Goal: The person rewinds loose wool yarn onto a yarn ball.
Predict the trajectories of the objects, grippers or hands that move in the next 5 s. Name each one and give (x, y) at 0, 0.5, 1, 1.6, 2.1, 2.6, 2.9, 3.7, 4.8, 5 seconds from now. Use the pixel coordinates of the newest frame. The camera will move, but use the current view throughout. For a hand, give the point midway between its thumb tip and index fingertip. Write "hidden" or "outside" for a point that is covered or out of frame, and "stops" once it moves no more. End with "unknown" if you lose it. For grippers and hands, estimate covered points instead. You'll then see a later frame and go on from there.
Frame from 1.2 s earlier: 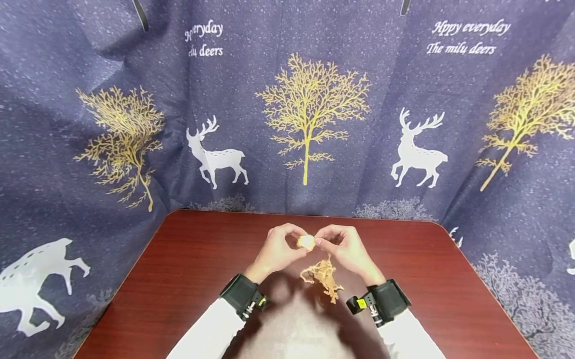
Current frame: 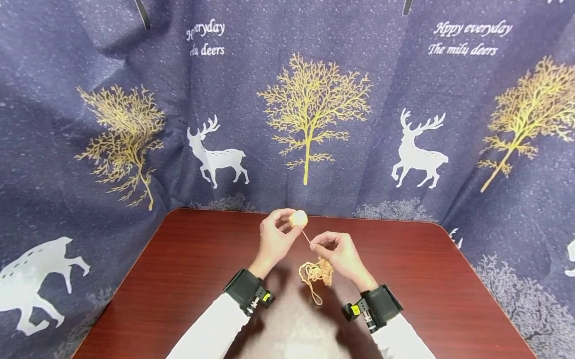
pale yellow yarn ball: (298, 219) (305, 246) (312, 245) (274, 209) (248, 198) (287, 210) (299, 215) (293, 209) (288, 206) (293, 209)
loose tangled yellow yarn: (318, 273) (320, 273) (321, 272) (330, 277) (360, 276) (342, 273) (342, 273) (333, 277) (338, 280) (338, 280)
left hand: (298, 221) (305, 250) (311, 247) (269, 211) (244, 200) (283, 211) (295, 215) (286, 207) (283, 207) (288, 209)
right hand: (311, 247) (317, 241) (317, 236) (339, 251) (392, 269) (336, 240) (303, 225) (305, 223) (321, 244) (305, 228)

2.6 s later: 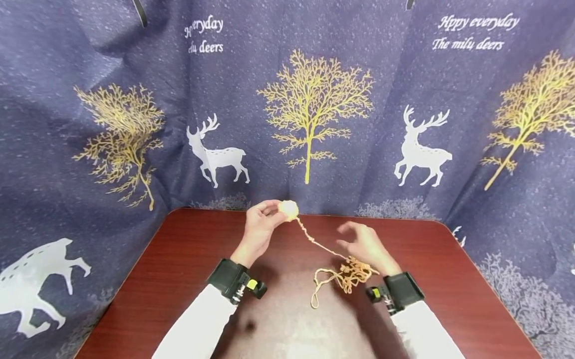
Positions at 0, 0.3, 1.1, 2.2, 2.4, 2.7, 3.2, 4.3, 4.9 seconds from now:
pale yellow yarn ball: (288, 209) (300, 215) (294, 209) (289, 206) (294, 209) (295, 210) (294, 207) (295, 225) (305, 238)
loose tangled yellow yarn: (350, 273) (350, 273) (334, 279) (340, 280) (340, 280) (334, 279) (333, 278) (332, 275) (329, 264)
left hand: (284, 210) (296, 215) (287, 207) (284, 206) (289, 209) (289, 209) (289, 207) (294, 228) (301, 240)
right hand: (338, 239) (304, 224) (306, 222) (322, 244) (307, 227) (302, 224) (303, 230) (311, 228) (326, 214)

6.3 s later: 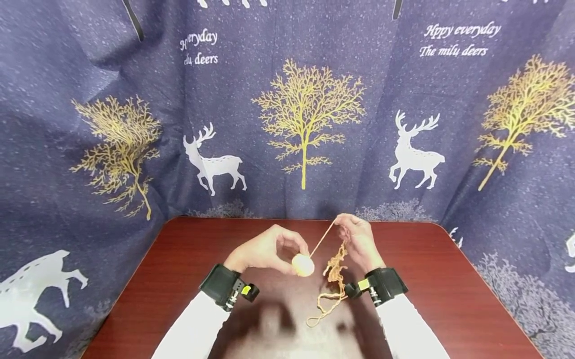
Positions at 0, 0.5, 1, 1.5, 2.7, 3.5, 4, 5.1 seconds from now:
pale yellow yarn ball: (303, 265) (280, 203) (285, 232) (309, 266) (284, 228) (306, 253) (293, 213) (303, 268)
loose tangled yellow yarn: (335, 270) (330, 282) (339, 277) (335, 269) (330, 278) (328, 275) (327, 280) (333, 275)
left hand: (300, 265) (277, 207) (286, 235) (307, 267) (284, 232) (303, 254) (293, 216) (302, 271)
right hand: (338, 220) (318, 257) (335, 238) (335, 224) (327, 235) (329, 227) (315, 250) (341, 223)

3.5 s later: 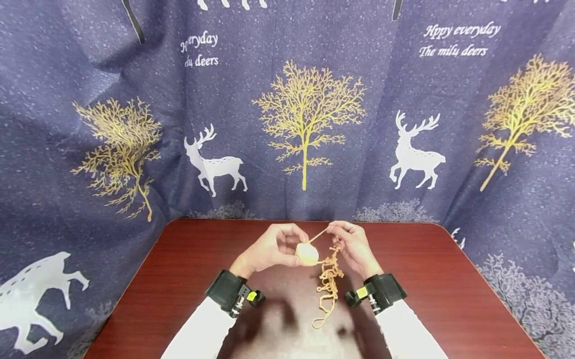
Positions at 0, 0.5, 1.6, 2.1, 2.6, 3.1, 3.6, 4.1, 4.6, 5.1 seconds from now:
pale yellow yarn ball: (306, 254) (294, 214) (303, 269) (308, 241) (277, 207) (280, 237) (306, 271) (286, 206) (275, 220) (303, 270)
loose tangled yellow yarn: (329, 276) (328, 281) (334, 276) (332, 275) (330, 282) (337, 284) (334, 271) (331, 282) (337, 285) (337, 260)
left hand: (304, 255) (293, 217) (303, 272) (306, 244) (275, 210) (282, 243) (304, 273) (282, 210) (276, 223) (302, 271)
right hand: (329, 228) (316, 251) (342, 224) (329, 235) (324, 259) (338, 242) (334, 223) (316, 249) (323, 253) (333, 223)

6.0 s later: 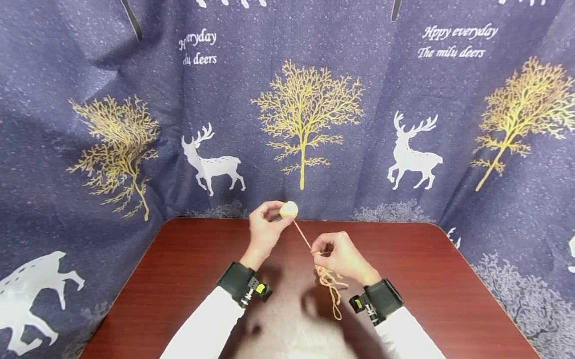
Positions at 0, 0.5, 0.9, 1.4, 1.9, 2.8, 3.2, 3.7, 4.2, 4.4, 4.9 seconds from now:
pale yellow yarn ball: (288, 210) (296, 255) (309, 254) (292, 202) (293, 236) (301, 217) (291, 219) (306, 268) (310, 249) (302, 220) (287, 230)
loose tangled yellow yarn: (328, 279) (328, 266) (332, 265) (331, 278) (331, 276) (336, 275) (331, 279) (336, 273) (334, 277) (333, 280) (330, 284)
left hand: (289, 213) (296, 259) (308, 255) (290, 205) (293, 240) (298, 221) (291, 223) (304, 270) (308, 252) (299, 223) (288, 235)
right hand: (314, 256) (329, 230) (335, 224) (322, 250) (330, 243) (323, 246) (324, 250) (343, 226) (327, 239) (320, 251) (323, 258)

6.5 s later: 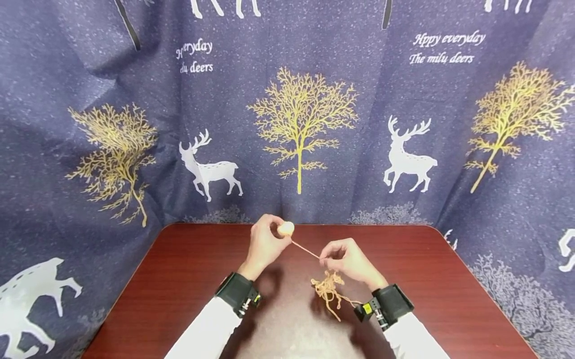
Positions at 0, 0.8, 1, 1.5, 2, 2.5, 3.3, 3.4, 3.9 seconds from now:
pale yellow yarn ball: (286, 229) (312, 261) (305, 231) (290, 228) (307, 274) (304, 235) (281, 219) (280, 220) (271, 217)
loose tangled yellow yarn: (328, 287) (332, 273) (330, 278) (331, 286) (336, 273) (329, 277) (340, 276) (345, 276) (371, 280)
left hand: (286, 233) (310, 262) (302, 232) (290, 232) (306, 277) (301, 237) (280, 218) (278, 218) (271, 216)
right hand: (322, 263) (328, 239) (320, 252) (322, 257) (332, 233) (322, 241) (350, 253) (357, 256) (388, 263)

